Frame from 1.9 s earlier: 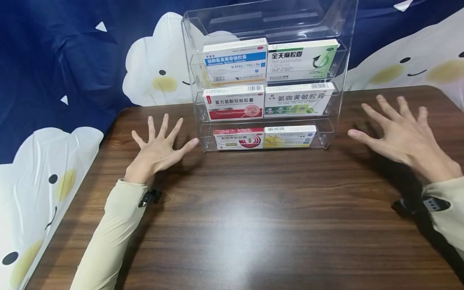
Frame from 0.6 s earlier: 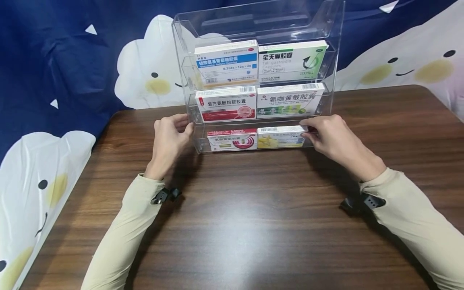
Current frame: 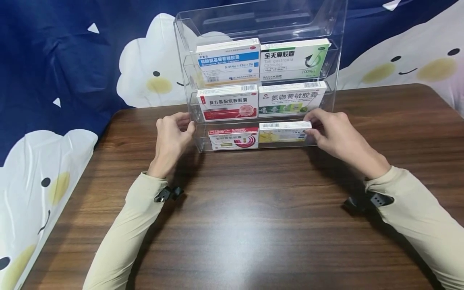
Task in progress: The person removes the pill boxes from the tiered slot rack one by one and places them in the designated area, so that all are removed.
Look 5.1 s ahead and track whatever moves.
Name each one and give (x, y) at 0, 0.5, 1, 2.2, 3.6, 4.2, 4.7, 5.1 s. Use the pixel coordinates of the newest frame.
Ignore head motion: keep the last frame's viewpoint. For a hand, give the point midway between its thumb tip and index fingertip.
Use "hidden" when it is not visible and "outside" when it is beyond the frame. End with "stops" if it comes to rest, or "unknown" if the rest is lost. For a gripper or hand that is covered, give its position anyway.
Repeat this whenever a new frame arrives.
yellow and white pill box: (285, 132) (290, 122) (291, 123) (285, 163) (284, 158) stops
right hand: (312, 126) (319, 117) (322, 117) (309, 148) (294, 164) (278, 139) (263, 133) (263, 132)

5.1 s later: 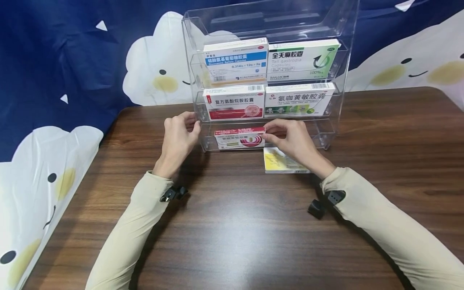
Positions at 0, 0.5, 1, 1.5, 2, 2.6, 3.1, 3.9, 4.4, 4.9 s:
white pill box with pink swirl: (240, 139) (241, 129) (241, 137) (241, 144) (237, 162) (238, 165) (238, 165) (241, 161) stops
right hand: (269, 133) (272, 125) (273, 132) (273, 140) (266, 155) (255, 163) (253, 175) (257, 169) (255, 169) (299, 112)

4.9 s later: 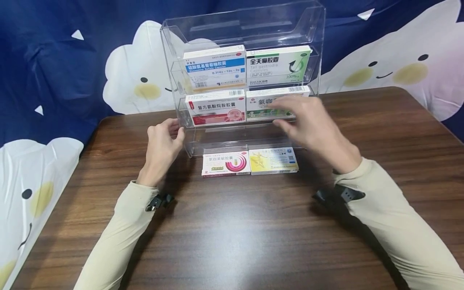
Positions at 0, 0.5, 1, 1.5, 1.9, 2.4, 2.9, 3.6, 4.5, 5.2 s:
white pill box with green picture strip: (278, 104) (278, 104) (277, 103) (283, 88) (282, 86) (276, 127) (279, 165) (286, 188) stops
right hand: (277, 114) (307, 90) (309, 97) (317, 74) (319, 77) (312, 114) (310, 152) (314, 174) (310, 169) (295, 195)

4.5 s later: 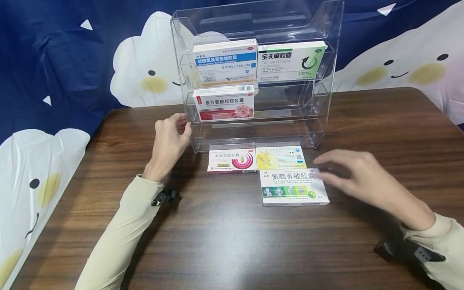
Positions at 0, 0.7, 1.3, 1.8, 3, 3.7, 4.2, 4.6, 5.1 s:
red and white pill box: (224, 103) (224, 103) (224, 103) (224, 103) (225, 104) (229, 95) (249, 95) (244, 123) (239, 158)
right hand: (320, 170) (303, 196) (301, 181) (275, 114) (257, 101) (262, 92) (283, 88) (279, 116) (271, 148)

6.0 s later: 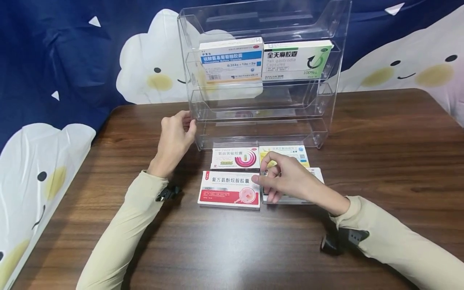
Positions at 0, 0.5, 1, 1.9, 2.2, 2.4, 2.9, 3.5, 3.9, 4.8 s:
right hand: (262, 178) (246, 201) (248, 195) (249, 194) (249, 189) (258, 170) (292, 117) (330, 60) (332, 47) (331, 50)

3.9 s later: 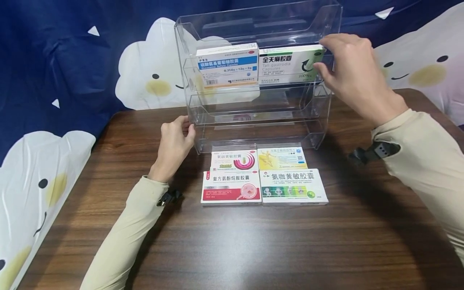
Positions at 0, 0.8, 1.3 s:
green and white pill box with curved arrow: (291, 64) (292, 65) (298, 48)
right hand: (324, 51) (324, 53) (330, 34)

